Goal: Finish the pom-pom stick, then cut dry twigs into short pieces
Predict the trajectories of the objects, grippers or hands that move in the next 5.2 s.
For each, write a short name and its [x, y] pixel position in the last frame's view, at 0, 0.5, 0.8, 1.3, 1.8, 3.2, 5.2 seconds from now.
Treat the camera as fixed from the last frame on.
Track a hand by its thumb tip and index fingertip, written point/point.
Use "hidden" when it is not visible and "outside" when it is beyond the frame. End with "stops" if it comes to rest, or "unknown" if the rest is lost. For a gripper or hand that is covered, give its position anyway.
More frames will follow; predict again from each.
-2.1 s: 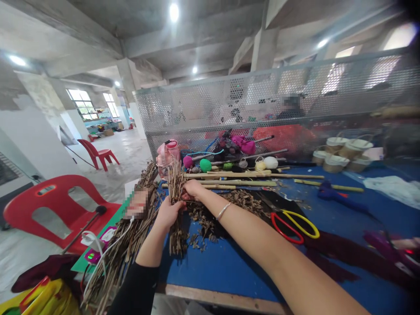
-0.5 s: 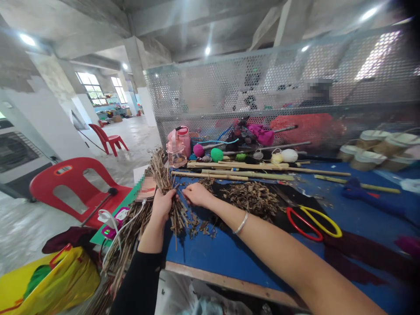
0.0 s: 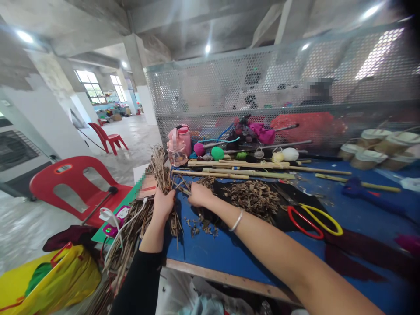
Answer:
bundle of dry twigs: [167, 192] [183, 190] [193, 189] [182, 192] [185, 194] [176, 191] hidden
right hand: [192, 200]/[192, 192] [200, 197]/[198, 191] [202, 201]/[207, 192] [210, 190]/[213, 192] [193, 198]/[194, 201] [245, 186]/[229, 185] [228, 186]/[226, 181]

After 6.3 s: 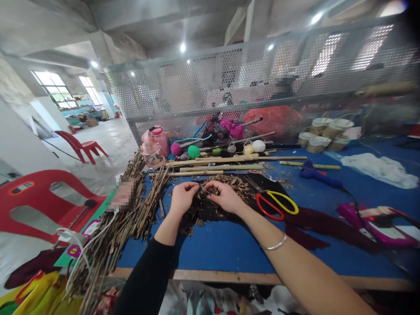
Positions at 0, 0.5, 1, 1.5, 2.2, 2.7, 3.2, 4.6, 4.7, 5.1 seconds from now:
left hand: [199, 187]/[199, 185] [189, 181]/[187, 177] [141, 261]/[143, 253] [180, 210]/[177, 203] [163, 194]/[161, 191] [181, 222]/[181, 221] [194, 203]/[192, 194] [180, 214]/[183, 216] [166, 222]/[169, 222] [163, 234]/[166, 233]
right hand: [209, 197]/[205, 189] [208, 199]/[200, 178] [197, 210]/[191, 205] [192, 202]/[189, 204] [186, 179]/[187, 179] [234, 213]/[236, 215] [248, 237]/[247, 238] [233, 232]/[227, 227] [215, 232]/[208, 222] [197, 217]/[197, 221]

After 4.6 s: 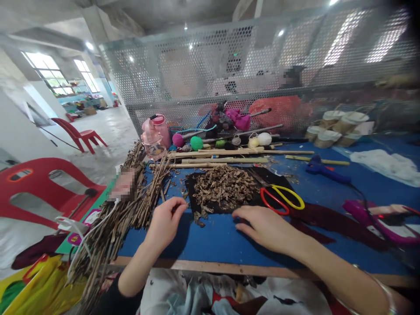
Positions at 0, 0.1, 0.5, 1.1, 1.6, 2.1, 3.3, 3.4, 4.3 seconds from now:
pile of short twig pieces: [224, 187] [224, 186] [221, 183] [217, 180] [217, 180] [221, 181] [219, 188] stops
left hand: [183, 205]/[186, 208] [168, 213]/[170, 213] [165, 225]/[168, 224] [170, 228]/[174, 228] [170, 228]/[174, 230] [170, 229]/[175, 231] [172, 223]/[176, 222] [180, 211]/[182, 209] [197, 186]/[194, 181]
right hand: [237, 224]/[231, 219] [218, 224]/[211, 214] [199, 209]/[200, 213] [176, 175]/[175, 175] [155, 208]/[160, 203] [180, 198]/[178, 184] [218, 169]/[215, 170] [235, 169]/[232, 170] [321, 222]/[312, 217]

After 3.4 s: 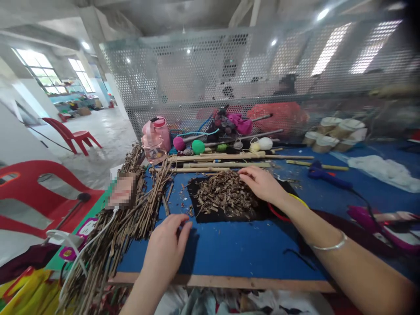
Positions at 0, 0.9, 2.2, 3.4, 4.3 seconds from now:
red and yellow scissors: [285, 206] [285, 206] [284, 202] [312, 201] [312, 201]
pile of short twig pieces: [226, 194] [226, 194] [226, 194] [225, 199] [226, 203]
black cloth: [234, 206] [240, 205] [239, 209] stops
maroon cloth: [331, 232] [329, 238] [365, 242] stops
left hand: [187, 221]/[188, 219] [202, 193]/[198, 188] [195, 214]/[201, 201] [208, 189]/[213, 181] [229, 196]/[228, 183]
right hand: [242, 175]/[238, 176] [332, 232]/[321, 226] [296, 209]/[287, 196] [246, 196]/[234, 188] [238, 194]/[231, 182]

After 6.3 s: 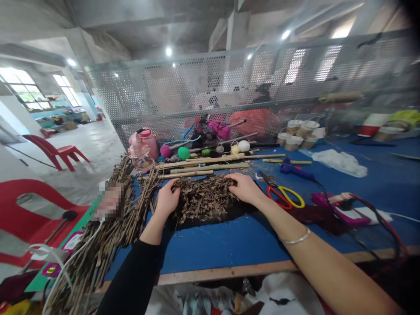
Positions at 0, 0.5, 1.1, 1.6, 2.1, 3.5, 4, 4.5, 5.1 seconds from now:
pile of short twig pieces: [205, 199] [213, 196] [208, 202] [201, 198] [201, 198] [206, 195] [204, 194] [191, 197] [196, 198]
black cloth: [215, 208] [215, 208] [215, 208] [212, 207] [208, 203] [215, 203] stops
left hand: [178, 187]/[180, 179] [189, 186]/[189, 179] [193, 187]/[197, 188] [175, 183]/[173, 182] [166, 173]/[168, 172] [192, 186]/[192, 179] [191, 184]/[192, 177] [223, 192]/[222, 180] [217, 183]/[221, 181]
right hand: [231, 187]/[222, 179] [192, 198]/[187, 193] [200, 184]/[198, 182] [232, 185]/[228, 178] [234, 174]/[230, 173] [230, 186]/[227, 186] [249, 207]/[248, 202] [272, 216]/[268, 213] [281, 196]/[281, 183]

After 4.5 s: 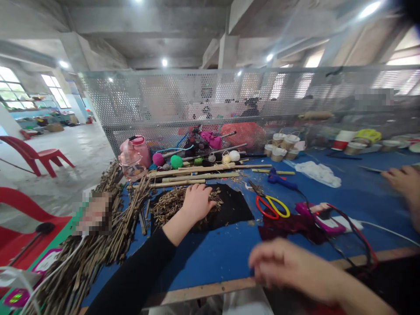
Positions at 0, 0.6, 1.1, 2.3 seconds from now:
red and yellow scissors: [267, 202] [265, 199] [255, 186] [234, 223]
pile of short twig pieces: [182, 208] [187, 208] [191, 206] [184, 201]
left hand: [214, 202]/[213, 190] [208, 193]/[212, 191] [201, 182]/[208, 179] [211, 202]/[205, 204]
right hand: [260, 226]/[256, 224] [268, 205]/[267, 193] [249, 191]/[243, 179] [224, 228]/[223, 209]

